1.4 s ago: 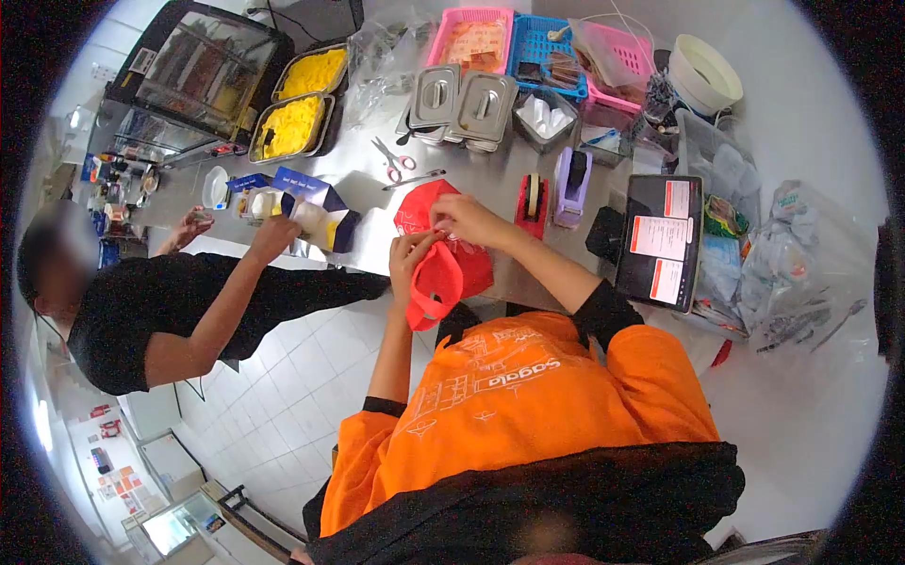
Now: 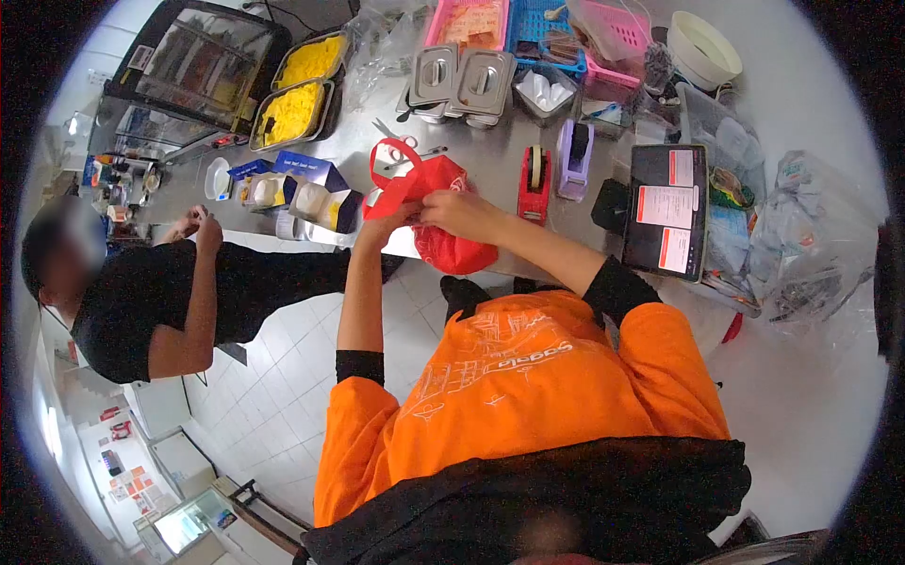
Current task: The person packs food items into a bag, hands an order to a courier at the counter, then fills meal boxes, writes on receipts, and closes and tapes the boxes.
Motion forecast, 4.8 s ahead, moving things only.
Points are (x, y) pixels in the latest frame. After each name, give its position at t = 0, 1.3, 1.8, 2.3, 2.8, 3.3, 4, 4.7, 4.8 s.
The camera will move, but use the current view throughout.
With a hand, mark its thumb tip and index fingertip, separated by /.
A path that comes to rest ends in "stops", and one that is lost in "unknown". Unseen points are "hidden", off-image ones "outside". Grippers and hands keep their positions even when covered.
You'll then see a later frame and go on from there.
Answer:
left hand: (420, 205)/(419, 195) (442, 226)/(435, 210) (446, 225)/(439, 208) (450, 219)/(445, 197) (522, 276)/(522, 249) (516, 233)/(528, 220) (512, 226)/(522, 216) stops
right hand: (431, 224)/(429, 219) (453, 209)/(449, 205) (455, 213)/(447, 203) (467, 213)/(462, 202) (535, 207)/(534, 209) (522, 241)/(521, 244) (532, 228)/(547, 226) (627, 182)/(644, 163) (627, 181)/(644, 162)

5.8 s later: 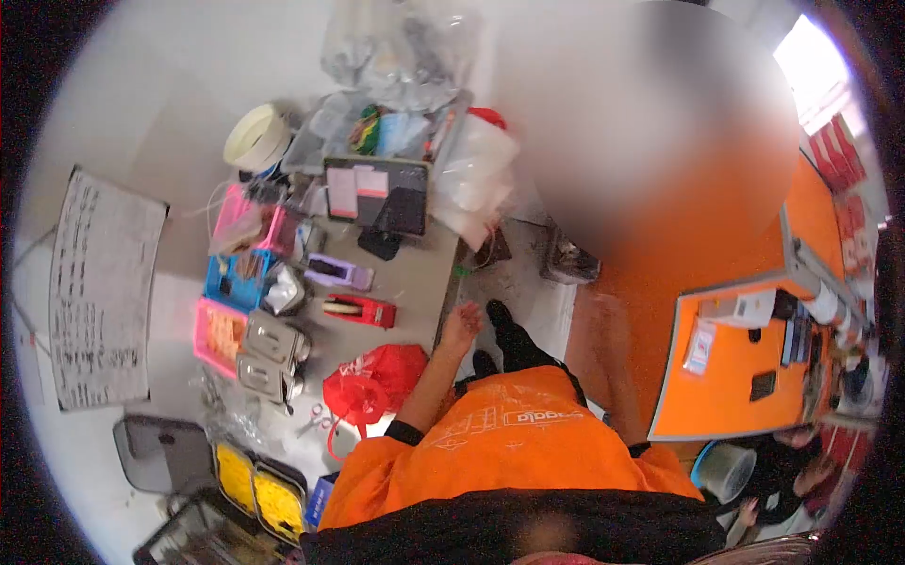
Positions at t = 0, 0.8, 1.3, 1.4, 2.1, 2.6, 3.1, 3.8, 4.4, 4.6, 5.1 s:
white printed receipt: hidden (826, 301) (827, 300) (829, 305) (748, 270) (624, 247) (501, 286) (401, 348) (373, 368) stops
left hand: (459, 307)/(468, 305) (635, 312)/(635, 317) (663, 317)/(659, 325) (703, 329)/(694, 334) (754, 262)/(752, 250) (621, 233)/(624, 220) (503, 299)/(485, 276) (399, 381)/(381, 373) (348, 399)/(343, 396) (349, 394)/(343, 394) (350, 391)/(349, 390)
right hand: (595, 315)/(601, 298) (832, 360)/(842, 381) (827, 315)/(843, 336) (827, 318)/(845, 340) (786, 287)/(823, 278) (652, 265)/(660, 202) (489, 261)/(478, 256) (392, 344)/(392, 340) (356, 377)/(350, 373) (355, 376)/(341, 367) (353, 378)/(334, 370)

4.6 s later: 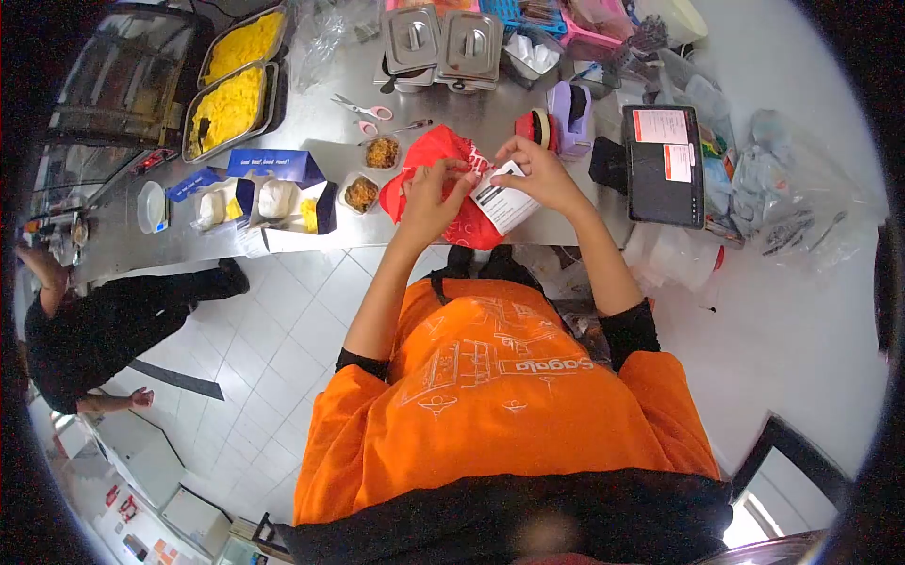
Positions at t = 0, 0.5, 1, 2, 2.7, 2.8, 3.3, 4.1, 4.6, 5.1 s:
red tote bag: (447, 184) (444, 182) (445, 181) (447, 181) (444, 182) (442, 180) (470, 205) (507, 550) (524, 537) (540, 556)
white printed receipt: (505, 198) (504, 197) (500, 198) (506, 203) (507, 211) (505, 212) (508, 192) outside (502, 564) hidden
left hand: (470, 180)/(461, 169) (464, 174)/(458, 171) (473, 184)/(465, 178) (482, 191)/(477, 183) (482, 195)/(472, 188) (482, 196)/(472, 186) (442, 193)/(444, 181) outside (486, 556)/(509, 552) (397, 357)/(405, 348)
right hand: (495, 184)/(499, 161) (500, 185)/(501, 156) (494, 182)/(497, 150) (492, 185)/(487, 153) (495, 191)/(497, 182) (493, 194)/(495, 185) (579, 239)/(583, 226) (484, 525)/(480, 542) (501, 525)/(485, 541) (548, 462)/(560, 478)

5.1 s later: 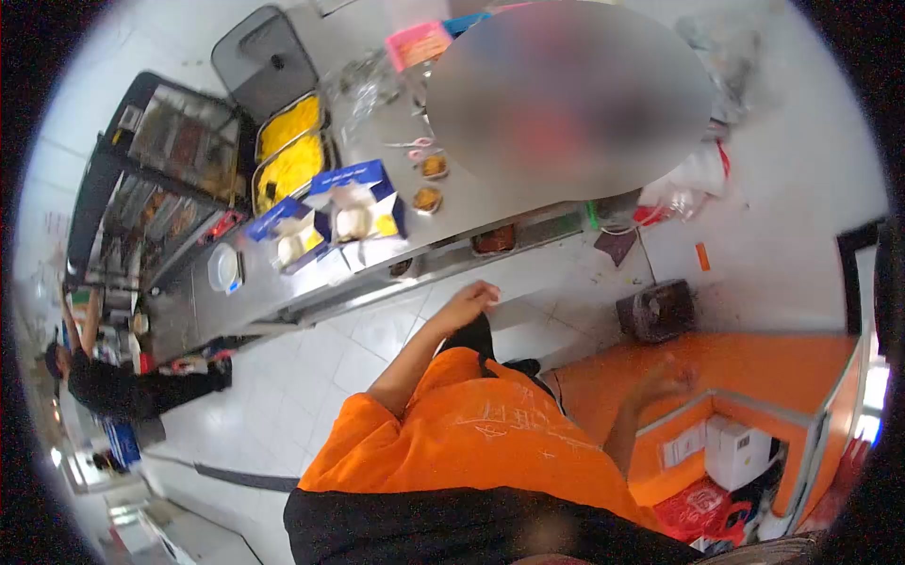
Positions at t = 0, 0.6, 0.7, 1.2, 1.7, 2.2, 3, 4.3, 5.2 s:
white paper order slip: (334, 266) (334, 266) (334, 266) (335, 266) (316, 260) (493, 108) (548, 94) (594, 46) (603, 27)
left hand: (493, 295)/(498, 294) (339, 278)/(328, 278) (333, 277)/(318, 277) (331, 263)/(318, 271) (310, 256)/(310, 252) (480, 107)/(478, 97) (530, 89)/(532, 83) (617, 35)/(593, 26) (604, 15)/(600, 15)
right hand: (672, 355)/(692, 367) (401, 223)/(400, 204) (410, 214)/(409, 188) (416, 201)/(419, 167) (466, 179)/(474, 174) (643, 30)/(648, 30) (608, 53)/(611, 50) (626, 43)/(602, 11) (615, 33)/(603, 0)

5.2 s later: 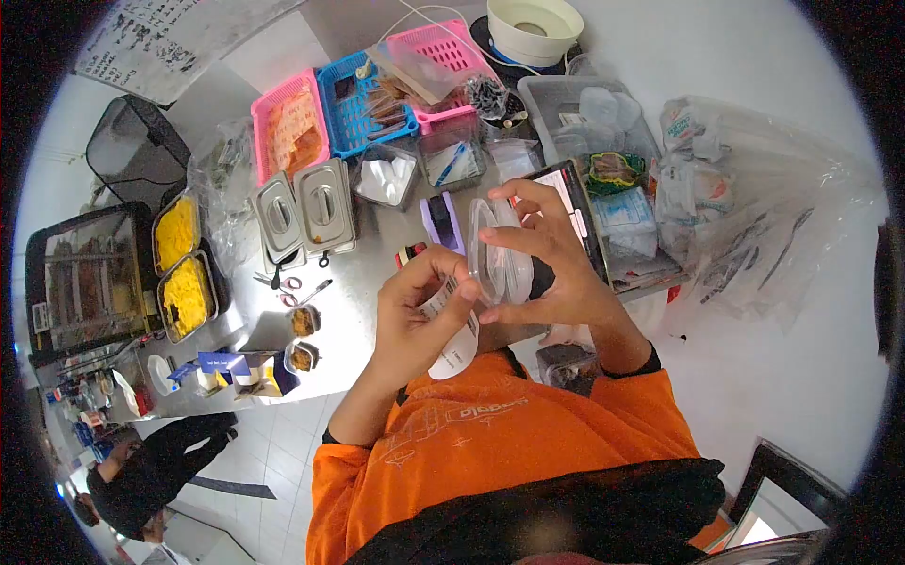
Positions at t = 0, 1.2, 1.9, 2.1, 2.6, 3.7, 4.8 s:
white paper order slip: (452, 336) (419, 345) (363, 392) (345, 408) (302, 406) (304, 403) hidden
stack of clear plastic lids: (502, 254) (442, 276) hidden hidden hidden hidden hidden
clear plastic lid: hidden (343, 304) (343, 304) (343, 304) (343, 304) (343, 304) (324, 314)
clear plastic lid: hidden hidden (372, 334) (345, 361) (302, 356) (308, 353) (305, 364)
left hand: (471, 286)/(465, 281) (435, 294)/(432, 290) (343, 351)/(349, 350) (321, 372)/(328, 369) (277, 372)/(275, 362) (283, 363)/(289, 360) (294, 374)/(274, 363)
right hand: (489, 318)/(483, 235) (441, 319)/(423, 245) (456, 193)/(458, 141) (335, 390)/(308, 351) (293, 376)/(282, 350) (287, 367)/(285, 345) (313, 331)/(301, 297)

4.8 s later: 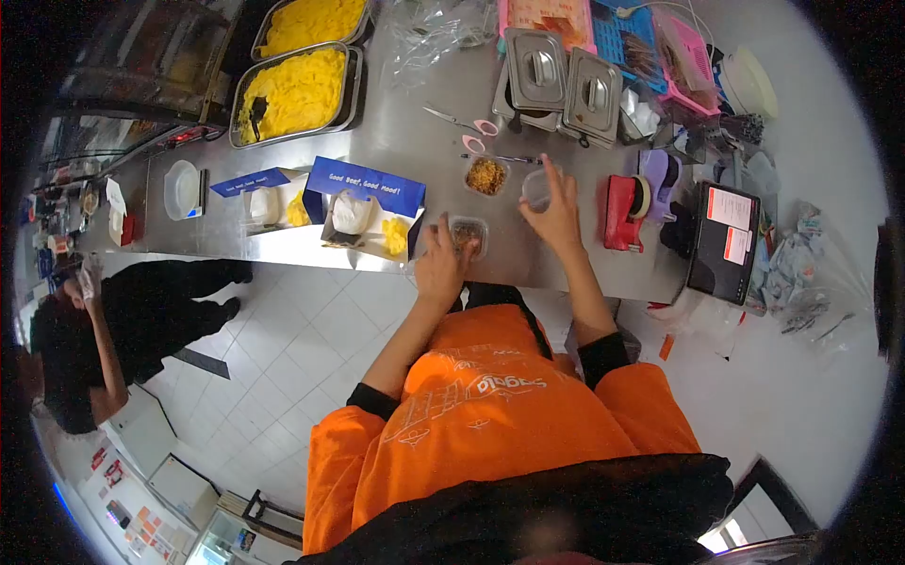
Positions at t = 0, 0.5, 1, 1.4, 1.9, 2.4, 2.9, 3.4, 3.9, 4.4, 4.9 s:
small plastic cup of fried topping: (486, 175) (486, 175) (482, 179) (476, 179) (474, 181) (504, 189) (366, 221) (372, 220) (396, 206) (392, 222) (394, 226)
clear plastic lid: (539, 191) (494, 202) (482, 176) (475, 176) (473, 178) (502, 187) (364, 221) (369, 219) (389, 207) (386, 222) (389, 226)
left hand: (479, 241)/(444, 216) (485, 189)/(485, 190) (467, 184)/(458, 183) (467, 187)/(460, 185) (466, 212)/(446, 213) (360, 293)/(350, 283) (340, 265)/(339, 252) (340, 270)/(338, 258) (346, 265)/(339, 258) stops
right hand: (526, 202)/(547, 160) (490, 215)/(493, 177) (483, 195)/(471, 161) (474, 190)/(464, 160) (463, 192)/(458, 158) (486, 209)/(480, 168) (351, 233)/(342, 206) (363, 238)/(348, 203) (374, 232)/(372, 187) (363, 244)/(372, 201) (367, 240)/(372, 203)

